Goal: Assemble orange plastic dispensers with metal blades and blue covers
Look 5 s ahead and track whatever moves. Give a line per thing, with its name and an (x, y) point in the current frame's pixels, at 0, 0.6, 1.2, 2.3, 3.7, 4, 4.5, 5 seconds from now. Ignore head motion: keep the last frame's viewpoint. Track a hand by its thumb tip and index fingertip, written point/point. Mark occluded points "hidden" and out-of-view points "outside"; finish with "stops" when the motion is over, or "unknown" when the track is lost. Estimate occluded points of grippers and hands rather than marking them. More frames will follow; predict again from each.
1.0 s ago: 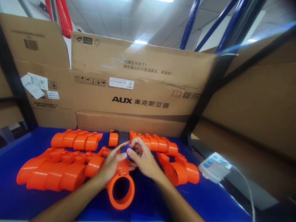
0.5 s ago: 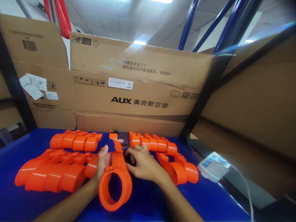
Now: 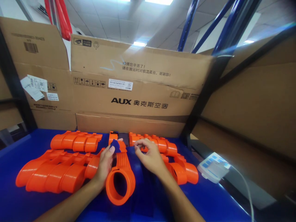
orange plastic dispenser: (121, 178) (118, 175) (130, 162) (115, 147) (130, 159) (124, 156) (101, 133) (101, 140)
small blue plastic cover: (115, 146) (116, 145) (119, 148) hidden (130, 131) (130, 131) (109, 126) hidden
long translucent blue cover: (132, 154) (130, 151) (134, 145) (131, 151) (136, 145) (135, 145) hidden hidden
left hand: (115, 145)/(120, 141) (116, 144)/(121, 140) (119, 147)/(117, 140) (122, 148)/(115, 137) (135, 173)/(133, 147) (128, 167)/(129, 152) (99, 142)/(109, 126) (101, 147)/(113, 133)
right hand: (136, 147)/(134, 148) (132, 146)/(126, 141) (133, 148)/(131, 140) (127, 159)/(128, 140) (137, 140)/(134, 145) (138, 140)/(135, 150) (149, 137)/(137, 142) (148, 138)/(137, 143)

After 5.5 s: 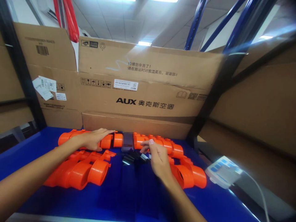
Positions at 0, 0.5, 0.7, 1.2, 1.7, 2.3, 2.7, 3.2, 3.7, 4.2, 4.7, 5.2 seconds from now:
orange plastic dispenser: hidden (97, 141) (98, 134) (126, 148) (135, 164) (122, 169) stops
metal blade: hidden hidden hidden hidden hidden (144, 157) (143, 157) (144, 157) (145, 156) (147, 141) (140, 143) (140, 139)
left hand: (100, 147)/(115, 131) (95, 146)/(107, 130) (95, 140)/(107, 123) (121, 163)/(134, 149) (132, 153)/(133, 134) (124, 147)/(123, 151) (123, 149)/(123, 150) (124, 148)/(124, 151) (124, 149)/(125, 151) (124, 149)/(124, 150) (123, 148)/(124, 150) (122, 147)/(122, 147)
right hand: (150, 139)/(141, 147) (149, 139)/(141, 148) (149, 140)/(142, 149) (145, 137)/(141, 133) (145, 137)/(141, 150) (145, 147)/(147, 153) (145, 153)/(150, 159) (145, 154)/(150, 160) (145, 153)/(147, 157) (147, 136)/(145, 138) (140, 143)/(138, 139) (142, 140)/(142, 135)

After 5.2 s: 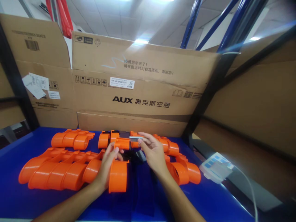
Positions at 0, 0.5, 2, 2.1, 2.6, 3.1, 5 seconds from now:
metal blade: (136, 138) (135, 139) (124, 138) (122, 137) (122, 137) (122, 138) hidden
glossy black plastic piece: hidden hidden hidden hidden (136, 156) (135, 143) (122, 141)
left hand: (118, 146)/(119, 146) (118, 146)/(120, 147) (120, 145)/(120, 154) stops
right hand: (138, 139)/(138, 133) (138, 140)/(137, 136) (134, 145)/(133, 142) (134, 149)/(135, 147) (134, 156)/(136, 154) (139, 145)/(139, 144) unknown

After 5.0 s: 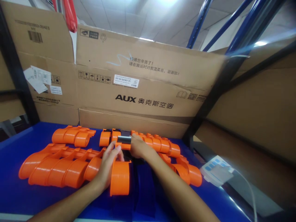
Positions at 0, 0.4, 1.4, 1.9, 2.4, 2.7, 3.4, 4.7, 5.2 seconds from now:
orange plastic dispenser: (120, 171) (120, 170) (123, 175) (124, 174) (123, 175) (124, 175) (124, 175) (121, 183) (120, 186)
small blue plastic cover: hidden (134, 141) (136, 146) (135, 146) (134, 150) (133, 151) (133, 149) (119, 148) (117, 150)
left hand: (121, 145)/(121, 152) (121, 145)/(120, 152) (127, 148)/(125, 148) (126, 148)/(124, 146) (127, 149)/(125, 146) (126, 149)/(124, 146) (127, 149)/(125, 146) (121, 146)/(128, 144) (116, 145)/(127, 145)

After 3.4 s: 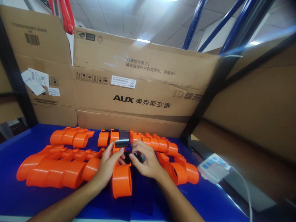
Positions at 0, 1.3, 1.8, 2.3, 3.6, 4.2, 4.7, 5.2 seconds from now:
orange plastic dispenser: (122, 174) (119, 182) (118, 184) (118, 182) (130, 166) (132, 159) (131, 159) (116, 148)
small blue plastic cover: (130, 148) (117, 148) (115, 150) (112, 148) (117, 147) (118, 149) (118, 155) hidden
long translucent blue cover: hidden hidden hidden (134, 157) (135, 144) (135, 146) (135, 148) (132, 154)
left hand: (125, 148)/(123, 146) (118, 145)/(126, 144) (113, 144)/(125, 145) (111, 143)/(129, 151) (116, 145)/(117, 138) (121, 150)/(115, 138) (119, 157)/(113, 138) (121, 148)/(117, 138)
right hand: (131, 153)/(134, 156) (135, 143)/(133, 145) (128, 160)/(129, 160) (138, 148)/(136, 149) (137, 147)/(135, 135) (135, 152)/(132, 139) (135, 157)/(133, 138) (131, 162)/(130, 142)

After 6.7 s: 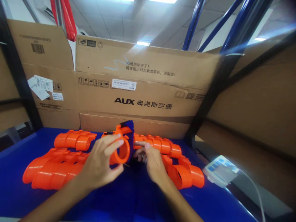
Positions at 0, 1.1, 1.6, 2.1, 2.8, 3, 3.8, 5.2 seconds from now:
orange plastic dispenser: (120, 146) (95, 141) (98, 135) (99, 132) (94, 142) stops
orange plastic dispenser: (84, 141) hidden (85, 142) (85, 139) (86, 131) (93, 128) (133, 168) (121, 170)
left hand: (117, 157)/(122, 141) (91, 146)/(105, 132) (85, 144)/(99, 125) (83, 143)/(94, 128) (82, 139)/(94, 126) (90, 139)/(103, 124) (133, 154)/(134, 138) (121, 148)/(120, 141)
right hand: (147, 142)/(135, 148) (151, 141)/(138, 147) (150, 141)/(138, 146) (149, 142)/(138, 147) (148, 143)/(137, 150) (145, 144)/(137, 151) (145, 138)/(139, 138) (146, 144)/(148, 146)

